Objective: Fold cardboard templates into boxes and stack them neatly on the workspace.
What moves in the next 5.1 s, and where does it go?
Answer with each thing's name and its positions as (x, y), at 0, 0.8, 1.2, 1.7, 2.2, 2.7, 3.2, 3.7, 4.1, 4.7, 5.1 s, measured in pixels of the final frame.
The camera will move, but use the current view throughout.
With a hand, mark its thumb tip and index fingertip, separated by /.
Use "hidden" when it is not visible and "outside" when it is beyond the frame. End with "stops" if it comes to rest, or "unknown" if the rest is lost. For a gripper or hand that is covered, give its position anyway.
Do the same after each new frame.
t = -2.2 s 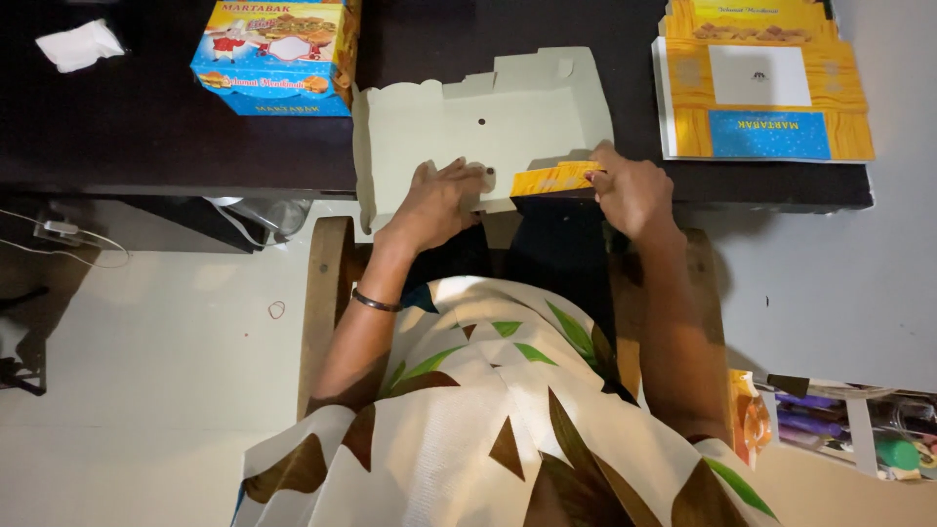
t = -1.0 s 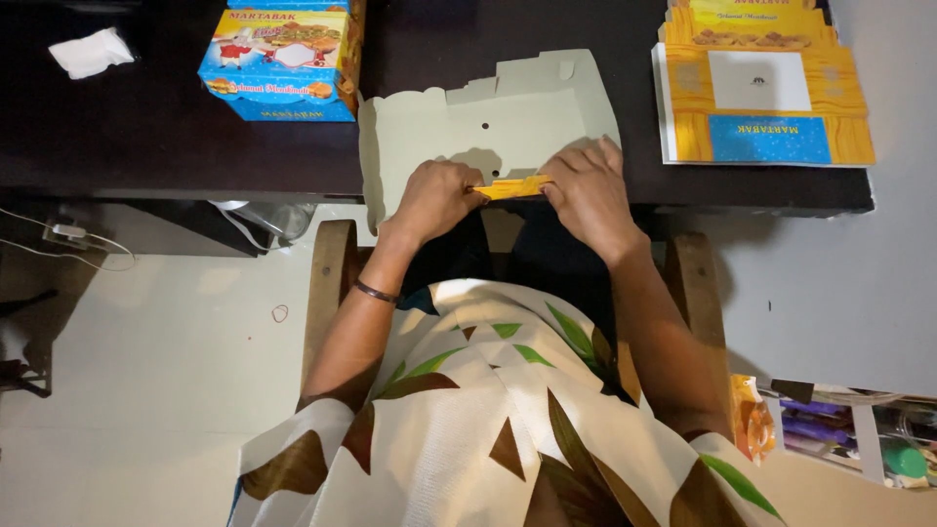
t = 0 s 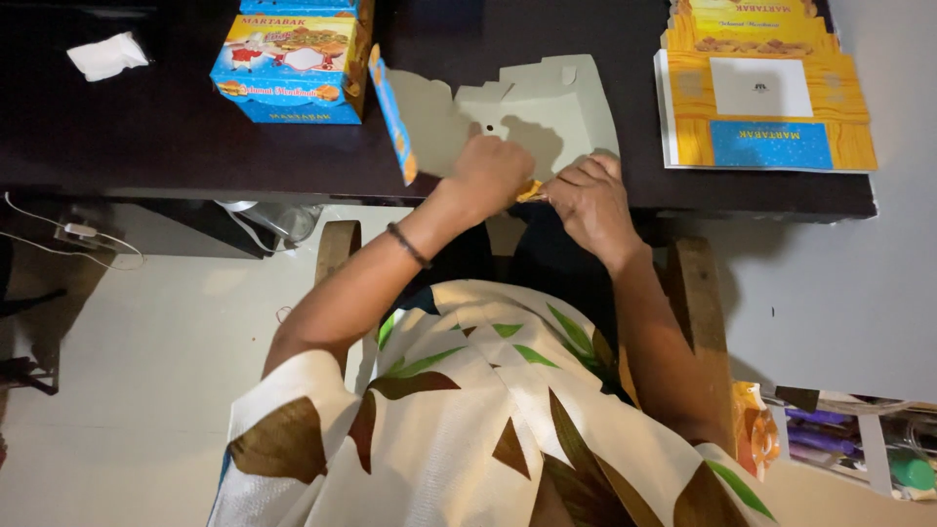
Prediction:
blue and yellow cardboard martabak box template: (501, 123) (527, 108) (528, 106) (531, 109) (530, 109) (529, 108) (537, 100) stops
left hand: (511, 172)/(515, 176) (564, 161)/(557, 161) (553, 159)/(558, 156) (544, 163)/(548, 160) (579, 139)/(573, 148) (557, 152)/(560, 155) (571, 153)/(572, 146) (548, 140)/(553, 141) (549, 144)/(555, 142) (553, 156)/(561, 147) (563, 154)/(564, 150)
right hand: (544, 194)/(550, 200) (553, 180)/(550, 192) (557, 177)/(554, 192) (549, 172)/(549, 183) (547, 174)/(557, 195) (553, 173)/(553, 182) (551, 173)/(546, 186) (562, 173)/(548, 187) (564, 173)/(557, 189) (555, 174)/(553, 186) (551, 175)/(545, 178)

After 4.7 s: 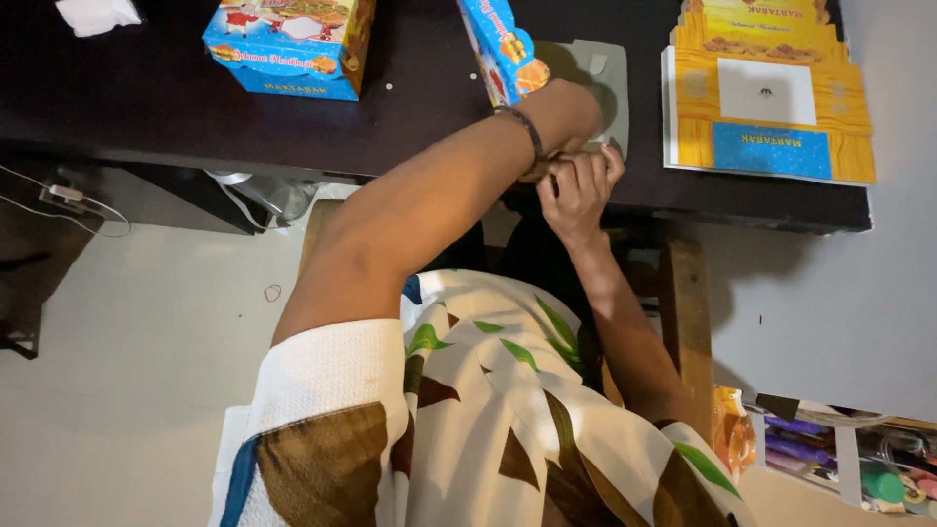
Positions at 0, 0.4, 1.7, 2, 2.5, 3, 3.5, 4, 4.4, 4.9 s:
blue and yellow cardboard martabak box template: (545, 91) (548, 93) (544, 89) (542, 89) (541, 89) (544, 90) (554, 93) (563, 94) stops
left hand: (558, 148)/(567, 140) (569, 147)/(569, 143) (567, 134)/(570, 137) (556, 144)/(567, 137) (562, 141)/(567, 140) (561, 140)/(572, 138) (568, 152)/(565, 150) (585, 159)/(573, 156) (579, 155)/(581, 152) (598, 142)/(590, 150)
right hand: (560, 165)/(556, 177) (555, 167)/(548, 169) (564, 177)/(540, 179) (558, 162)/(550, 176) (548, 167)/(552, 176) (552, 163)/(545, 175) (556, 164)/(554, 184) (555, 168)/(549, 159) (564, 166)/(557, 176) (568, 157)/(557, 175)

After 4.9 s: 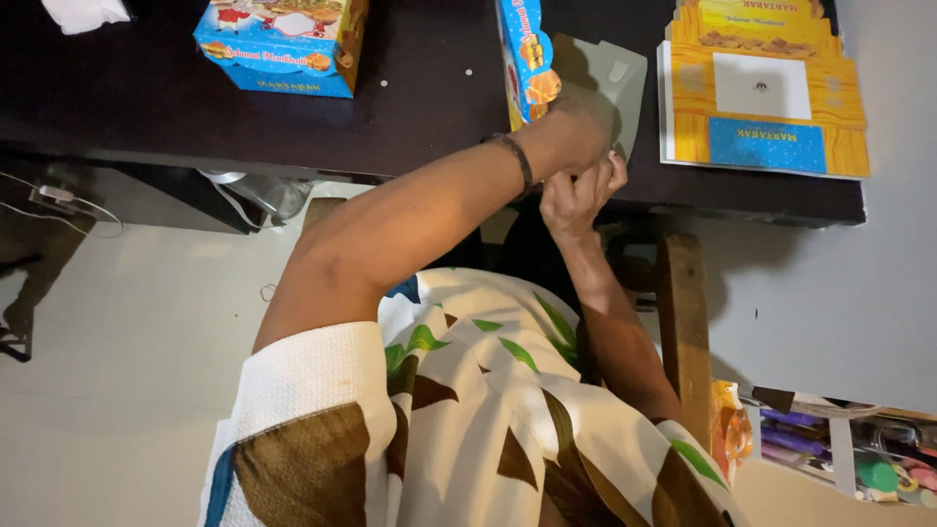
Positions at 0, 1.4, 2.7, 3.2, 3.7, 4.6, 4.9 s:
blue and yellow cardboard martabak box template: (564, 94) (564, 118) (582, 125) stops
left hand: (596, 141)/(588, 149) (514, 151)/(500, 131) (513, 144)/(508, 136) (509, 145)/(508, 140) (499, 142)/(504, 136) stops
right hand: (567, 156)/(555, 175) (522, 150)/(519, 122) (511, 143)/(512, 136) (513, 142)/(515, 141) (514, 143)/(512, 137) (513, 142)/(517, 130) (512, 143)/(511, 136)

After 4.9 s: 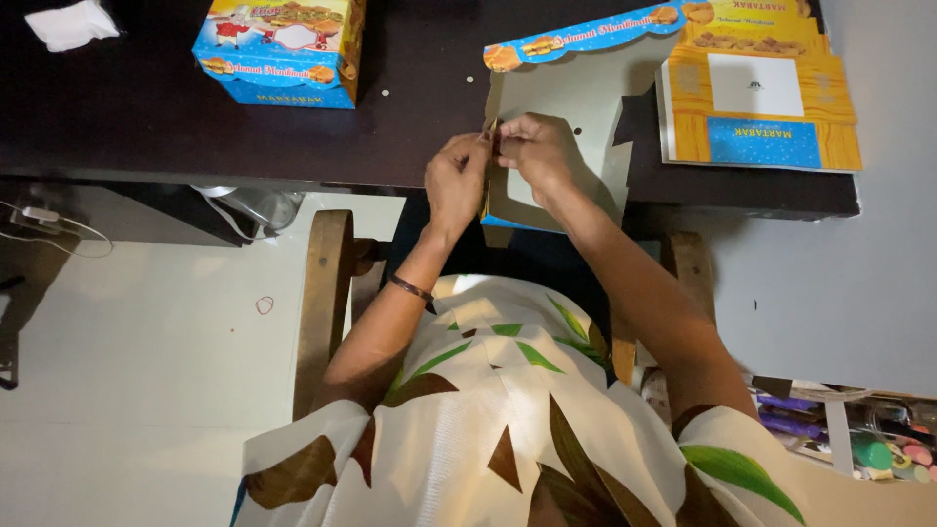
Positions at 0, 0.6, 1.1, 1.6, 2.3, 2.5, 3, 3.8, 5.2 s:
blue and yellow cardboard martabak box template: (567, 120) (563, 116) (526, 107) (518, 111) (520, 111) (517, 109) (513, 108) (509, 120) (504, 127)
left hand: (486, 140)/(493, 139) (498, 154)/(497, 142) (467, 133)/(463, 118) (457, 134)/(453, 124) (455, 138)/(449, 120) (453, 133)/(439, 131) (573, 78)/(531, 100) (552, 130)/(552, 134) (558, 136)/(553, 142)
right hand: (499, 141)/(497, 134) (498, 134)/(493, 135) (463, 127)/(461, 115) (614, 99)/(612, 81) (581, 131)/(580, 140) (579, 133)/(581, 137) (581, 128)/(582, 145) (574, 128)/(575, 138) (559, 128)/(571, 136)

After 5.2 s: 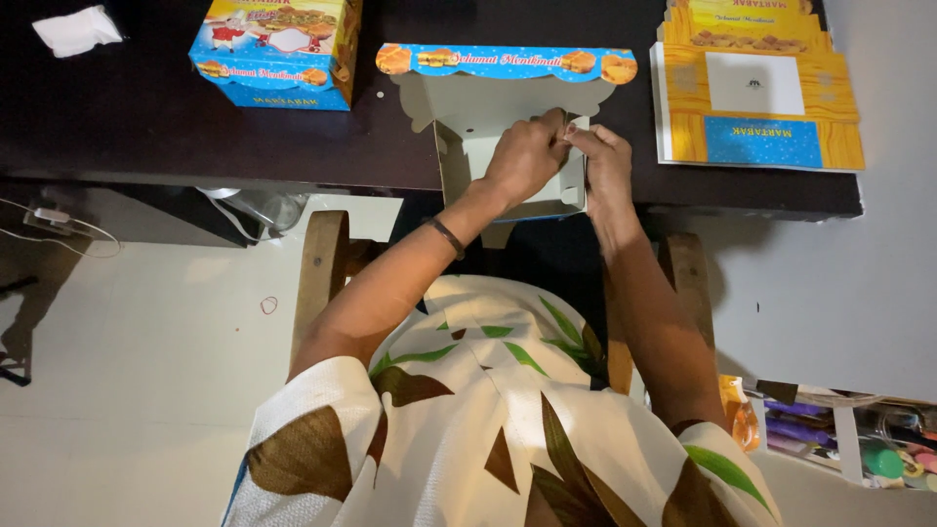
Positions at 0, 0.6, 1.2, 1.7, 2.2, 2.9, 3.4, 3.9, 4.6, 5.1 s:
left hand: (561, 139)/(557, 145) (562, 132)/(560, 130) (564, 132)/(568, 126) (561, 137)/(566, 131) (565, 139)/(572, 134) stops
right hand: (563, 131)/(575, 139) (576, 123)/(580, 138) (575, 134)/(576, 141) (574, 140)/(579, 145) (567, 143)/(576, 145) (573, 145)/(577, 146) stops

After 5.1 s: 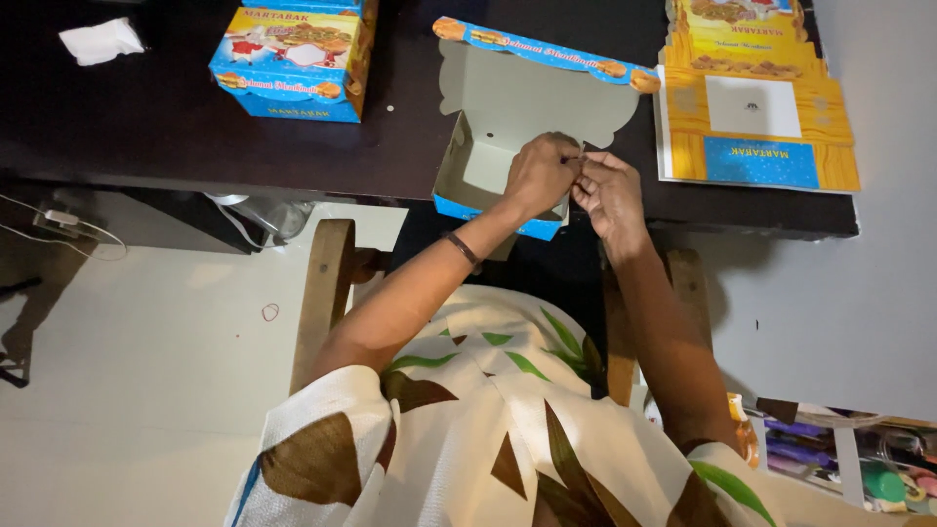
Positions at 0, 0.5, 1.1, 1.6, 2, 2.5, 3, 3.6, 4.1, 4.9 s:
blue and yellow cardboard martabak box template: (524, 133) (526, 136) (524, 131) (525, 133) (525, 133) (524, 139) (519, 162) (519, 149) (528, 136) (524, 140)
left hand: (577, 161)/(580, 153) (577, 175)/(582, 155) (596, 169)/(579, 137) (445, 114)/(452, 109) (442, 108)/(427, 66) (448, 114)/(460, 98) (440, 126)/(458, 111) (452, 127)/(466, 107) (433, 99)/(430, 62) (456, 76)/(465, 43)
right hand: (579, 164)/(582, 160) (583, 158)/(586, 157) (589, 156)/(584, 149) (620, 141)/(620, 133) (620, 140)/(630, 112) (616, 145)/(617, 126) (600, 154)/(601, 140) (601, 155)/(595, 138) (620, 147)/(628, 165) (637, 135)/(633, 132)

